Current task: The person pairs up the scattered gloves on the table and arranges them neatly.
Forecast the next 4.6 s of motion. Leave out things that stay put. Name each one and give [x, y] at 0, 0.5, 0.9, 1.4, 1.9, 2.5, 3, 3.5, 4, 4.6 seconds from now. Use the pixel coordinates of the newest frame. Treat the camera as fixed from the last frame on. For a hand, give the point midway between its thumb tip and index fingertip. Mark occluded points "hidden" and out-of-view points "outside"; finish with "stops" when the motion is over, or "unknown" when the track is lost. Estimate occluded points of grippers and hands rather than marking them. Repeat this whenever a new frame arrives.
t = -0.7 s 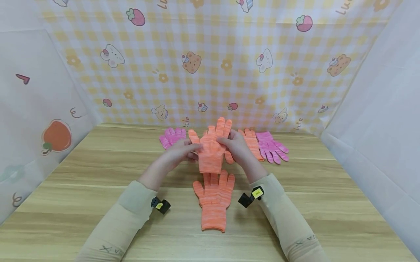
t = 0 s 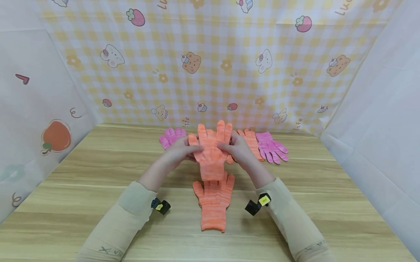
orange knit glove: [211, 150] [210, 153] [208, 158] [212, 169] [215, 180] [215, 191] [214, 193] [213, 196] stops
left hand: [201, 146] [204, 148] [201, 150] [204, 159] [204, 165] [206, 172] [203, 174] [200, 176] [197, 181] [195, 183]
right hand: [217, 142] [215, 145] [212, 146] [217, 156] [219, 168] [220, 177] [219, 180] [220, 181] [220, 181] [226, 188]

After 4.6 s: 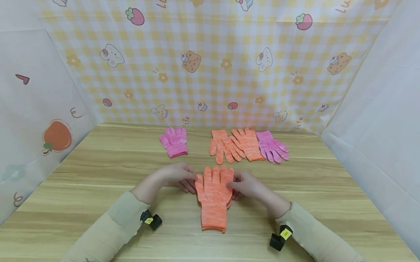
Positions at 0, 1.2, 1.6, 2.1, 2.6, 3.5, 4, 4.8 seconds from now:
left hand: [195, 183] [194, 180] [194, 182] [195, 180] [198, 192] [194, 197] [194, 197] [197, 191]
right hand: [226, 187] [229, 179] [229, 180] [229, 179] [227, 180] [218, 209] [219, 211] [221, 215]

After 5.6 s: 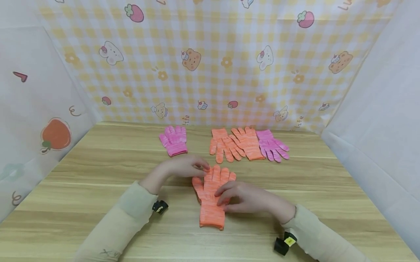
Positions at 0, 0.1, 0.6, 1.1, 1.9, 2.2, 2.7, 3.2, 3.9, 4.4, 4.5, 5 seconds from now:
right hand: [219, 210] [219, 210] [219, 210] [219, 211] [218, 195] [218, 172] [214, 169] [213, 168] [212, 171] stops

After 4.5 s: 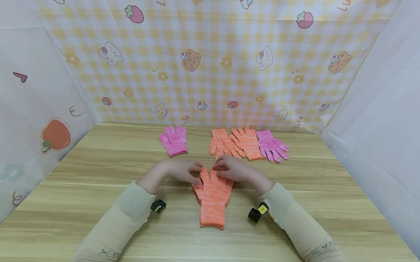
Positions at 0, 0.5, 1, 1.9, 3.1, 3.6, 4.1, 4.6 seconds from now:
left hand: [200, 178] [201, 178] [201, 175] [208, 150] [203, 137] stops
right hand: [212, 172] [211, 172] [213, 166] [223, 142] [227, 136] [226, 137] stops

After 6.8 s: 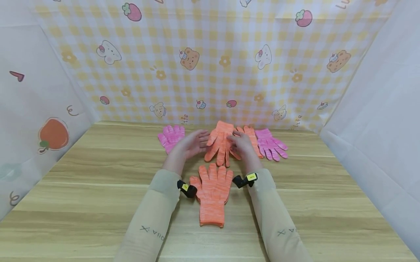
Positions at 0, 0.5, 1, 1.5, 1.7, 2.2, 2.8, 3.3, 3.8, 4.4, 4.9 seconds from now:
orange knit glove: [222, 140] [226, 138] [226, 135] [228, 135] [228, 135] [230, 136] [227, 139] [228, 145] [225, 148] [228, 148] [232, 148]
left hand: [206, 131] [209, 130] [209, 132] [208, 134] [207, 135] [211, 139] [217, 139] [219, 141] [219, 141] [219, 139] [223, 138]
right hand: [229, 132] [228, 130] [229, 130] [230, 130] [230, 131] [232, 135] [230, 139] [232, 148] [232, 150] [240, 149] [248, 152]

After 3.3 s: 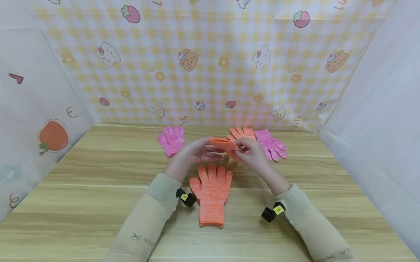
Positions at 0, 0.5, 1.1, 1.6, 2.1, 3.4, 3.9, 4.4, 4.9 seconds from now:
orange knit glove: [227, 146] [224, 148] [227, 148] [231, 148] [231, 146] [247, 158] [252, 166] [257, 179] [258, 187]
left hand: [218, 141] [218, 141] [218, 139] [222, 139] [222, 134] [236, 150] [239, 160] [245, 172] [246, 180]
right hand: [231, 149] [232, 150] [239, 149] [247, 153] [247, 151] [255, 154] [259, 159] [264, 169] [264, 175]

